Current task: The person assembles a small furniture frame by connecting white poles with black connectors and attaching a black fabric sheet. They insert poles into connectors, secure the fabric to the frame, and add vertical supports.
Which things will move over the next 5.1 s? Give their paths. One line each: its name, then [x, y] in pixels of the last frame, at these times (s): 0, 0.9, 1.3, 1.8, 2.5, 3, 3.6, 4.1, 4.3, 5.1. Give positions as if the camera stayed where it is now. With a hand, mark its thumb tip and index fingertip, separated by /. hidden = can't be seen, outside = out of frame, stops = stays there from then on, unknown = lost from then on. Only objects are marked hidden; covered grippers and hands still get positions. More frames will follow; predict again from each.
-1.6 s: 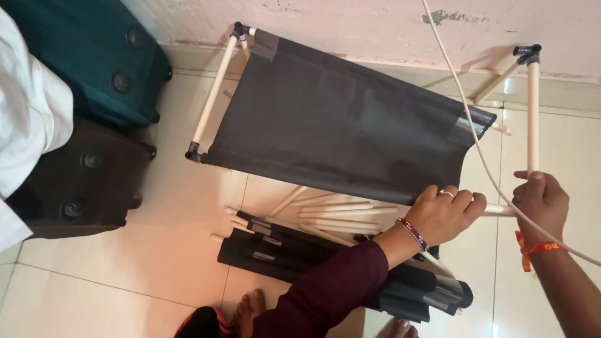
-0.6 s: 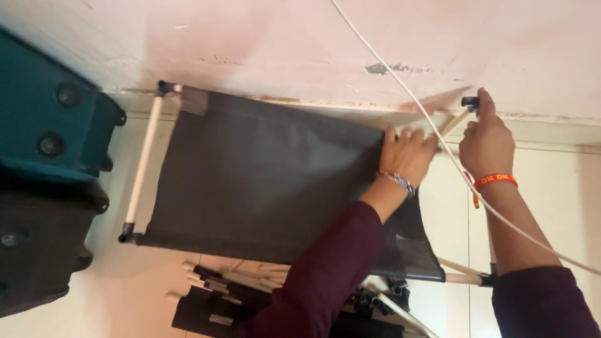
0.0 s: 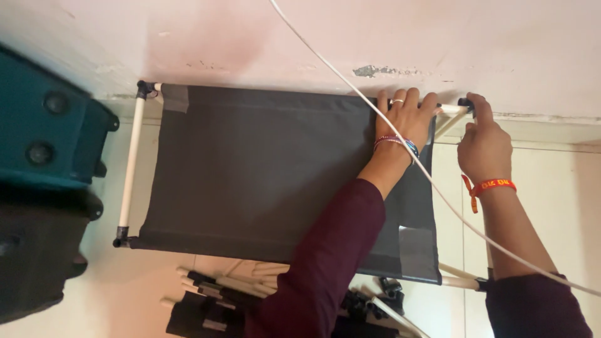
white pole frame with black fabric shelf: [291, 180] [286, 182] [286, 177] [278, 179] [288, 182] [284, 178] [293, 177] [309, 179] stops
left hand: [437, 110]/[429, 102] [434, 109]/[445, 95] [432, 112]/[446, 94] [438, 108]/[444, 99] [425, 103]/[421, 102] [422, 102]/[424, 104] [369, 178]/[376, 136] [164, 163]/[134, 139] [164, 145]/[148, 125] [176, 127]/[162, 88]
right hand: [471, 127]/[471, 96] [469, 126]/[469, 94] [468, 126]/[468, 94] [462, 129]/[465, 98] [467, 123]/[481, 96] [459, 129]/[484, 102] [464, 121]/[482, 93] [471, 124]/[490, 103] [476, 123]/[489, 111] [477, 119]/[482, 114]

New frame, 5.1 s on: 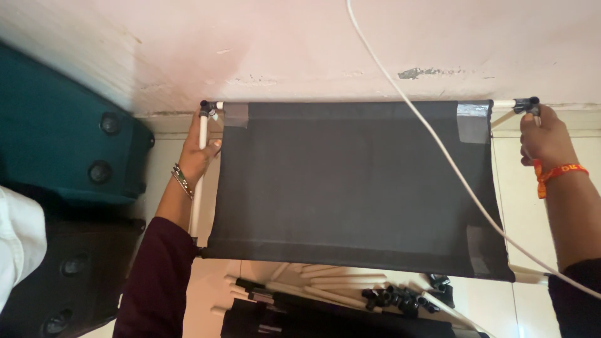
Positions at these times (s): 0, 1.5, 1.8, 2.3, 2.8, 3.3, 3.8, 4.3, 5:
white pole frame with black fabric shelf: [357, 183] [356, 192] [354, 194] [344, 188] [357, 184] [329, 188] [344, 177] stops
left hand: [218, 143]/[204, 105] [206, 214]/[213, 230] [207, 218]/[213, 233] [194, 225]/[191, 221] [257, 262]/[247, 256] [340, 273]/[345, 263] [409, 260]/[404, 252] [422, 260]/[412, 255] [436, 273]/[419, 253]
right hand: [525, 116]/[527, 111] [376, 281]/[368, 248] [382, 264]/[362, 245] [457, 261]/[444, 233] [526, 266]/[531, 262] [500, 268]/[489, 263] [507, 265]/[503, 267] [508, 264]/[506, 266] [505, 264]/[501, 265]

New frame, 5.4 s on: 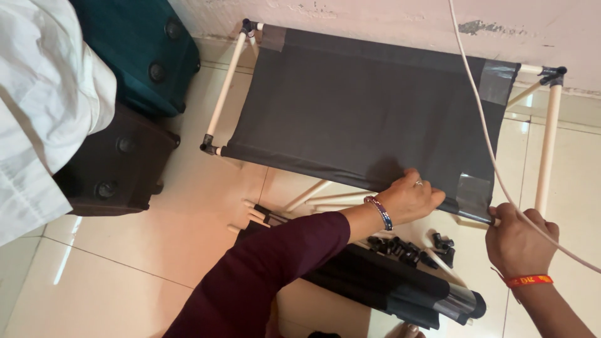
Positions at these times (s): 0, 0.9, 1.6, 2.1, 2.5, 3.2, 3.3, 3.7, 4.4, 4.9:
left hand: [428, 194]/[423, 194] [436, 197]/[430, 198] [452, 213]/[449, 206] [454, 209]/[451, 203] [366, 191]/[397, 182] [260, 156]/[286, 144] [263, 156]/[288, 149] [267, 176]/[295, 176] [276, 197]/[286, 177] [300, 209]/[299, 204]
right hand: [499, 218]/[497, 219] [500, 221]/[497, 222] [492, 223]/[499, 207] [493, 222]/[502, 205] [496, 219]/[504, 206] [501, 219]/[504, 212] [501, 221]/[503, 215] stops

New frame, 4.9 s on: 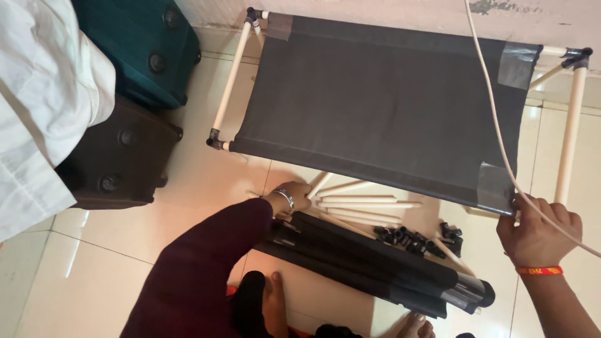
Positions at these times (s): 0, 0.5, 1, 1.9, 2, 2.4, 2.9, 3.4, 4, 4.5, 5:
short white pole: [455, 258] [455, 258] [455, 258] [449, 242] [456, 242] [465, 245] [478, 261] [494, 249] [504, 242] [477, 251] [541, 221]
black plastic connector: hidden hidden hidden hidden hidden [410, 227] [443, 240] [453, 216] [457, 209] [460, 216] [554, 172]
short white pole: [318, 185] [334, 218] [352, 228] hidden hidden hidden hidden hidden hidden hidden hidden
left hand: [309, 201]/[308, 196] [306, 211]/[313, 208] [343, 220]/[335, 216] [416, 238]/[418, 216] [417, 241]/[414, 222] [410, 229]/[412, 219] [432, 243]/[433, 234] [444, 218]/[449, 206] [468, 215]/[451, 196] [467, 220]/[473, 212] [486, 217]/[506, 174]
right hand: [518, 211]/[521, 207] [522, 214]/[524, 213] [522, 213]/[528, 204] [446, 245]/[446, 234] [451, 244]/[452, 234] [456, 245]/[456, 234] [468, 253]/[459, 245] [487, 243]/[483, 229] [493, 237]/[495, 221] [480, 242]/[457, 251] [540, 221]/[526, 210]

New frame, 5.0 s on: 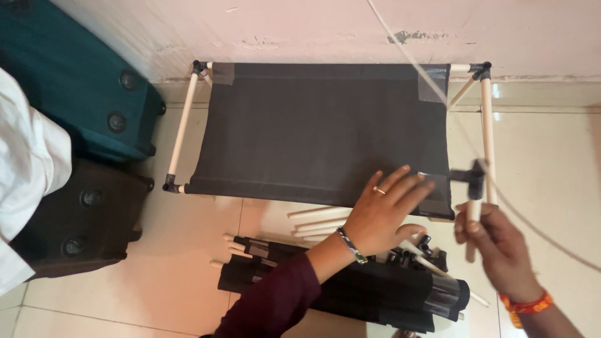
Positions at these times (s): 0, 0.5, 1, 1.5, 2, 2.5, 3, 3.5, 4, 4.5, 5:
short white pole: [473, 223] [553, 189] [559, 196] [549, 211] [560, 220] [559, 223] [559, 227] [559, 226] [559, 227] [559, 223] [557, 219]
black plastic connector: [472, 177] outside outside outside outside outside outside outside outside outside outside
left hand: [418, 227]/[424, 187] [403, 203]/[430, 188] [410, 203]/[431, 188] [416, 203]/[429, 188] [417, 201]/[428, 187] [419, 201]/[429, 188] [419, 202]/[429, 189] [420, 202]/[431, 190] [422, 204]/[431, 191] [397, 236]/[414, 224] [395, 259]/[401, 242]
right hand: [470, 224]/[459, 215] [560, 171]/[549, 188] [567, 175]/[555, 198] [555, 198]/[542, 214] [579, 211]/[552, 225] [568, 212]/[546, 226] [569, 215]/[546, 229] [537, 212]/[528, 227] [531, 208]/[521, 225] [523, 203]/[516, 212] [488, 230]/[510, 214]

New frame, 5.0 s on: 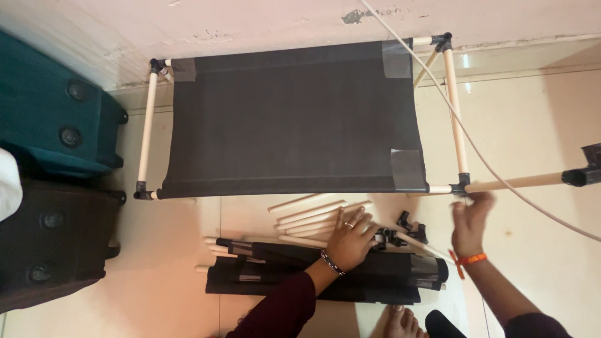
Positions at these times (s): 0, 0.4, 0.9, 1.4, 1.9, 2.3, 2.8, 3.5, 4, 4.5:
short white pole: [427, 249] [429, 251] [429, 252] [428, 245] [435, 236] [437, 232] [430, 235] [427, 246] [412, 260] [407, 253]
black plastic connector: hidden hidden [384, 235] [383, 228] [387, 222] [389, 222] [380, 217] [375, 215] [386, 216] [378, 208]
left hand: [374, 242]/[378, 224] [367, 237]/[381, 223] [379, 240]/[382, 228] [377, 231]/[379, 220] [383, 225]/[385, 208] [379, 221]/[391, 203] [382, 224]/[370, 212] [381, 220]/[375, 203] [388, 225]/[391, 206] [382, 221]/[378, 205]
right hand: [457, 201]/[476, 183] [401, 246]/[405, 235] [399, 246]/[397, 234] [394, 235]/[396, 224] [413, 226]/[406, 219] [408, 228]/[405, 216] [402, 232]/[401, 218] [393, 233]/[393, 222] [398, 224]/[384, 234] [394, 233]/[381, 240]

